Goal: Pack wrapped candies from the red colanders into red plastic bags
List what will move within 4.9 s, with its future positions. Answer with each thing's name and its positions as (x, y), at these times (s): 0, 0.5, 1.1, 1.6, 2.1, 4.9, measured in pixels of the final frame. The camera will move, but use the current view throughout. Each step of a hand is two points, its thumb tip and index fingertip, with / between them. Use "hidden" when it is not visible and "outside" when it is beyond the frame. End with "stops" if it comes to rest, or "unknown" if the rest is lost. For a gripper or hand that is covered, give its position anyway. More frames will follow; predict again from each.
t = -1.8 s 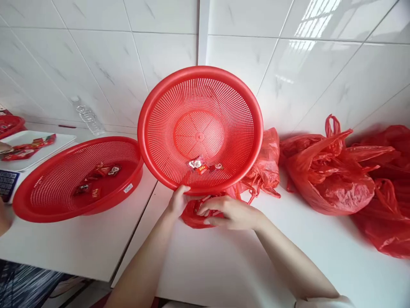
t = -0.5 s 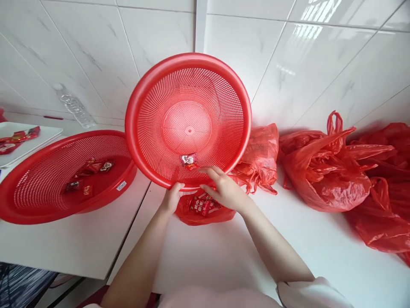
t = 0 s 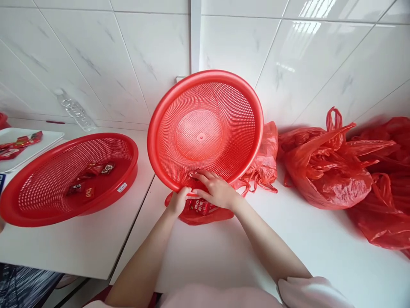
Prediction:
red plastic colander: (205, 133) (200, 134) (161, 115) (166, 116) (189, 104) (68, 176)
few red and white wrapped candies: (195, 175) (200, 184) (203, 192) (203, 192) (203, 192) hidden
left hand: (191, 187)/(194, 184) (190, 184)/(196, 180) (175, 178)/(177, 172) (176, 178)/(177, 169) (184, 185)/(189, 177) (171, 181)/(167, 184)
right hand: (196, 192)/(193, 175) (208, 187)/(198, 184) (212, 185)/(205, 175) (216, 183)/(205, 174) (227, 170)/(230, 162) (165, 204)/(162, 190)

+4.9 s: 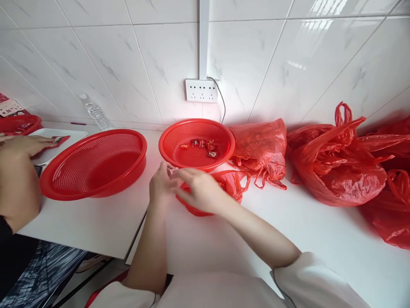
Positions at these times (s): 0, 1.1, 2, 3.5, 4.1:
small red plastic bag of candies: (215, 193) (223, 179) (212, 187) (224, 173) (244, 185)
left hand: (180, 172)/(176, 175) (166, 152)/(174, 151) (219, 156)/(221, 167) (190, 157)/(197, 158) (197, 168)/(199, 172)
right hand: (175, 189)/(172, 177) (273, 140)/(275, 128) (229, 163)/(222, 157) (259, 157)/(252, 152) (292, 171)/(281, 166)

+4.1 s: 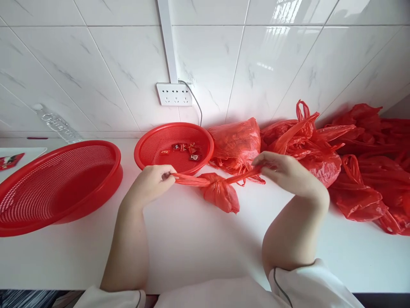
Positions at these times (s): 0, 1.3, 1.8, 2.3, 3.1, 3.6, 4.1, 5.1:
large red bag stuffed with bags: (306, 150) (306, 150) (306, 150) (308, 155) hidden (310, 171) (293, 158) (293, 158)
left hand: (173, 179)/(176, 182) (165, 175)/(162, 171) (169, 176)/(166, 173) (172, 179)/(171, 176) (176, 179)/(175, 177) (181, 178)/(178, 177) (181, 179)/(179, 178) (194, 178)/(188, 154)

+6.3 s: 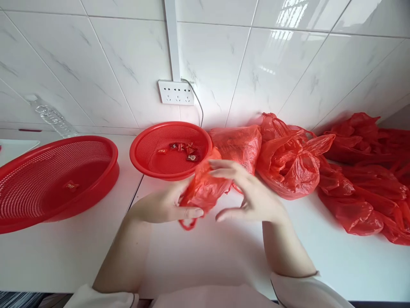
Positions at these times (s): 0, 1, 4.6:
thin red plastic bag: (205, 188) (232, 164) (202, 192)
left hand: (202, 211)/(211, 196) (194, 175)/(191, 147) (192, 165)/(189, 173)
right hand: (216, 205)/(212, 175) (260, 146)/(247, 145) (210, 197)/(209, 180)

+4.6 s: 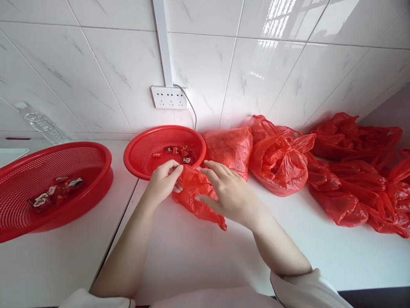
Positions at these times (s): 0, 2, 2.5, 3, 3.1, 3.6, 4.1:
red plastic colander: (165, 151) (165, 151) (165, 151) (165, 151) (165, 151) (165, 156) (156, 136)
thin red plastic bag: (195, 193) (192, 211) (188, 208) (187, 212) (185, 216) (178, 212) (183, 209)
left hand: (185, 167)/(182, 175) (176, 220)/(181, 213) (177, 222)/(185, 194) (176, 205)/(177, 190) (176, 216)/(179, 193) (147, 171)/(152, 176) (148, 182)/(150, 178)

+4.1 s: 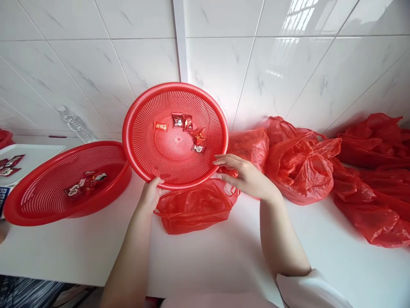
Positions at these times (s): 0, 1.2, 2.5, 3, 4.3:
red plastic colander: (175, 136) (193, 140) (172, 134) (174, 133) (200, 134)
red wrapped candy: (199, 135) (212, 164) (202, 206) hidden hidden
dark brown and white wrapped candy: (199, 148) (199, 148) (205, 174) (203, 200) hidden
orange wrapped candy: (161, 127) (161, 127) (161, 127) (161, 127) (188, 175)
left hand: (164, 179)/(166, 175) (175, 187)/(176, 182) (173, 184)/(171, 174) (175, 184)/(173, 173) (187, 190)/(185, 177)
right hand: (220, 176)/(212, 165) (207, 172)/(206, 171) (206, 178)/(197, 175) (203, 177)/(199, 176) (195, 185)/(185, 177)

